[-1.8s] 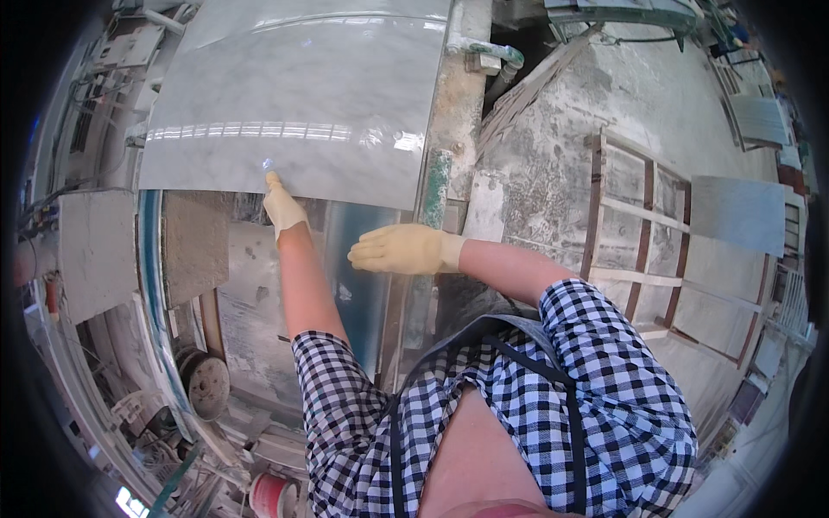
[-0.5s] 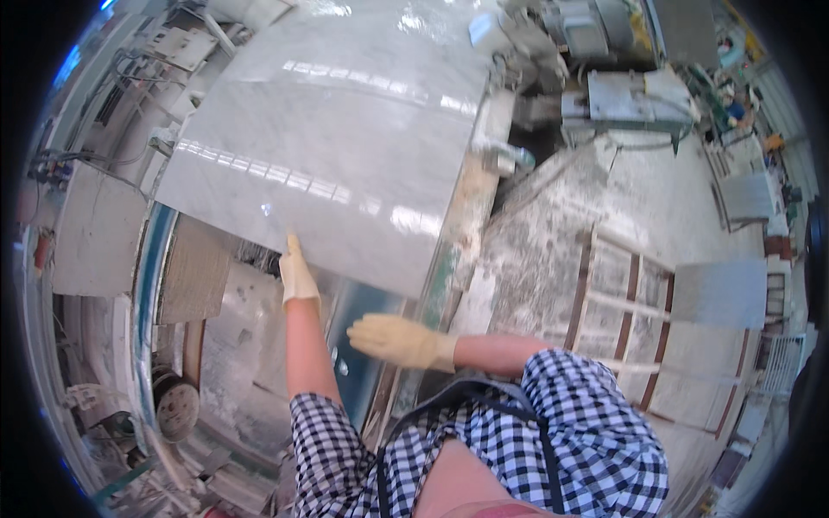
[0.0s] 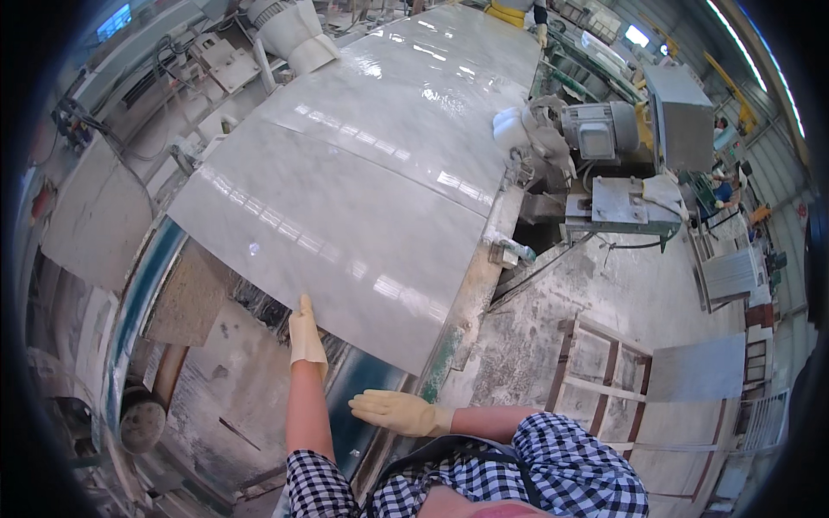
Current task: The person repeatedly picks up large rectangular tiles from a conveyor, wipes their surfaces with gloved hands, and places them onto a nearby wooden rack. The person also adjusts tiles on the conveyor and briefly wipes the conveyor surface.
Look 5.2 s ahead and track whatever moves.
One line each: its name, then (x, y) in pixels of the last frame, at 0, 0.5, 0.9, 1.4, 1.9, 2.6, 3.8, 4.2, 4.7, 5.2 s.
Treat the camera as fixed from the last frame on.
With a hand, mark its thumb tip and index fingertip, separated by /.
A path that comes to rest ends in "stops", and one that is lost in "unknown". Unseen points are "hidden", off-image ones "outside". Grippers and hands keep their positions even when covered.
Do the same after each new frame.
large glossy grey marble tile: (334, 240) (332, 237) (333, 238) (330, 239) (329, 241) (328, 244) (356, 239) stops
left hand: (302, 293)/(318, 302) (303, 295)/(317, 302) (302, 296)/(315, 304) (301, 298)/(312, 309) (300, 300)/(315, 313) (299, 301)/(312, 313) (541, 371)/(529, 373) (513, 337)/(503, 342) (530, 294)/(521, 295) (571, 272)/(564, 278)
right hand: (378, 420)/(354, 409) (379, 431)/(354, 409) (380, 437)/(353, 410) (379, 421)/(353, 414) (384, 423)/(354, 415) (381, 426)/(354, 417) (604, 380)/(596, 383) (620, 345)/(612, 354) (616, 318)/(610, 324) (618, 230)/(616, 240)

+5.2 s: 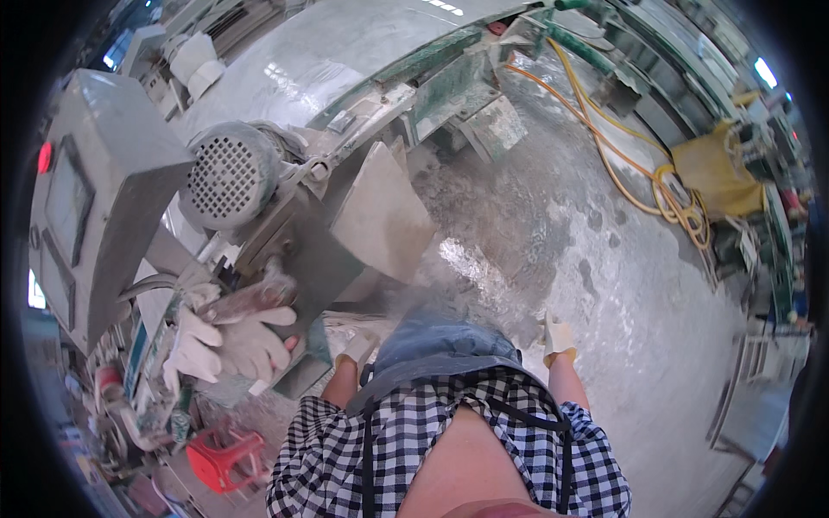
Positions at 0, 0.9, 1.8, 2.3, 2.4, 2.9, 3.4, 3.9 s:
left hand: (376, 338)/(376, 338) (402, 224)/(403, 230) (412, 125)/(409, 132) (407, 69)/(393, 60) (407, 69)/(393, 60) (406, 67)/(393, 61) (393, 73)/(378, 68) (398, 75)/(375, 70)
right hand: (544, 309)/(538, 320) (504, 126)/(507, 140) (436, 55)/(427, 38) (417, 67)/(404, 48) (417, 67)/(404, 47) (414, 66)/(404, 49) (415, 59)/(410, 44) (419, 61)/(415, 41)

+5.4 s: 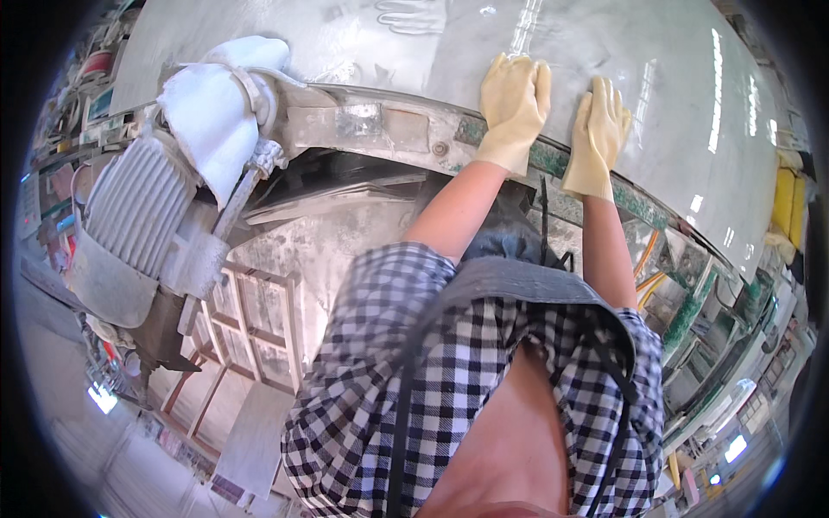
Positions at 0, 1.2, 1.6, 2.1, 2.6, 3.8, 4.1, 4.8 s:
left hand: (544, 68)/(541, 79) (554, 80)/(550, 74) (554, 76)/(551, 77) (463, 182)/(464, 193) (474, 158)/(475, 166) (388, 234)/(401, 239) (356, 280)/(361, 285) (383, 243)/(388, 248)
right hand: (586, 95)/(596, 79) (577, 86)/(591, 66) (570, 63)/(578, 44) (509, 165)/(506, 158) (548, 105)/(556, 87) (518, 114)/(529, 82) (506, 157)/(523, 121) (573, 148)/(586, 125)

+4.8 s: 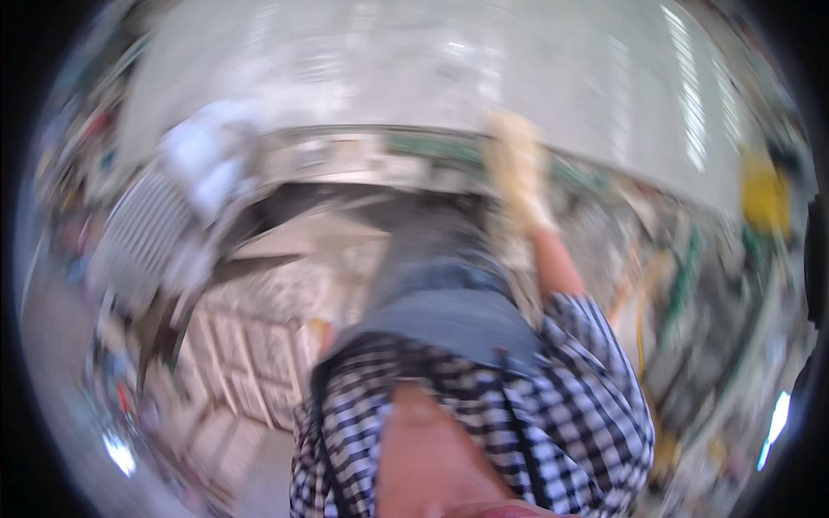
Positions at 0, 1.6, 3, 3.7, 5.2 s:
large glossy grey marble tile: (570, 58) (570, 58) (570, 58) (584, 93) (587, 68)
left hand: (358, 265)/(364, 272) (394, 241)/(392, 248) (595, 163)/(603, 134) (587, 156)/(589, 125) (626, 170)/(639, 150)
right hand: (498, 140)/(507, 118) (565, 147)/(590, 121) (622, 172)/(628, 137) (613, 187)/(617, 165) (699, 199)/(686, 202)

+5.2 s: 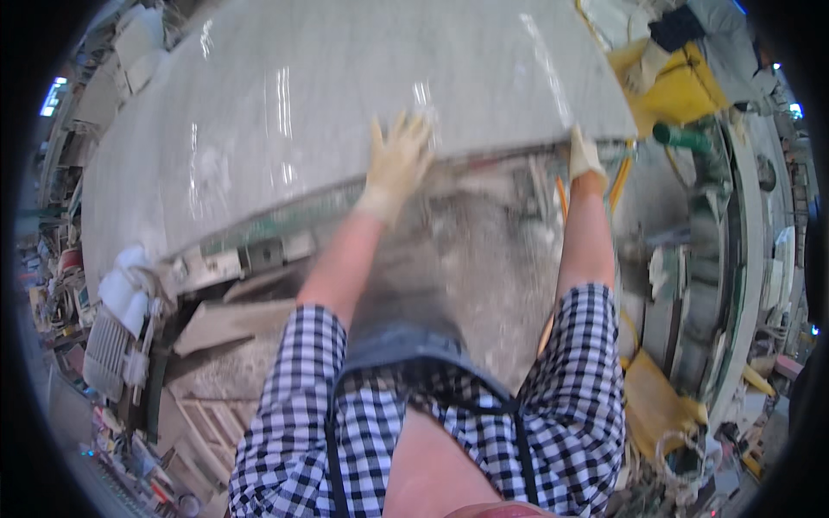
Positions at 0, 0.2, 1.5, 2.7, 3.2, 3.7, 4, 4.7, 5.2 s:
large glossy grey marble tile: (389, 65) (354, 75) (354, 75) (354, 75) (354, 75) (354, 75) (354, 75) hidden hidden
left hand: (428, 153)/(432, 122) (408, 239)/(416, 220) (343, 447)/(345, 442) (203, 440)/(208, 435) (170, 413)/(175, 409) (174, 413)/(179, 413) (151, 395)/(156, 396) (89, 319)/(92, 314) (97, 309)/(96, 302)
right hand: (576, 127)/(568, 140) (534, 199)/(526, 193) (353, 346)/(359, 338) (239, 385)/(246, 374) (242, 388)/(250, 383) (190, 365)/(198, 365) (147, 339)/(155, 335) (113, 324)/(119, 324) (97, 304)/(95, 299)

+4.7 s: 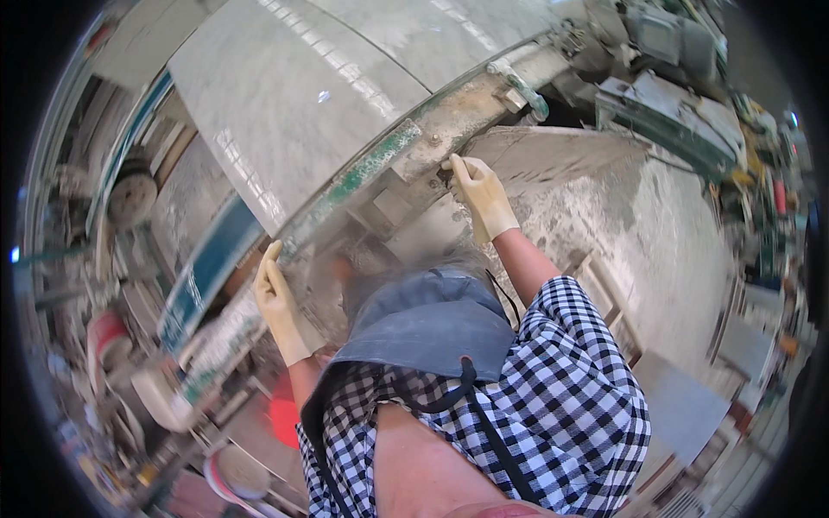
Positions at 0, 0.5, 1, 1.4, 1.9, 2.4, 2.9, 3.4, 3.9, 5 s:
large glossy grey marble tile: (285, 104) (285, 104) (275, 103) (265, 95) (265, 81) (266, 86) (258, 103) (259, 91) (251, 71) (254, 88)
left hand: (273, 261)/(279, 246) (312, 209)/(314, 182) (387, 92)/(397, 75) (458, 72)/(462, 47) (486, 54)/(484, 30) (471, 65)/(470, 37) (409, 110)/(414, 73) (460, 60)/(460, 39) (516, 39)/(518, 18) (484, 56)/(477, 26)
right hand: (453, 159)/(448, 168) (365, 145)/(367, 125) (335, 134)/(342, 117) (332, 139)/(335, 118) (332, 143)/(333, 120) (326, 146)/(325, 126) (329, 146)/(325, 140) (323, 151)/(325, 128) (313, 161)/(310, 137) (331, 143)/(331, 124)

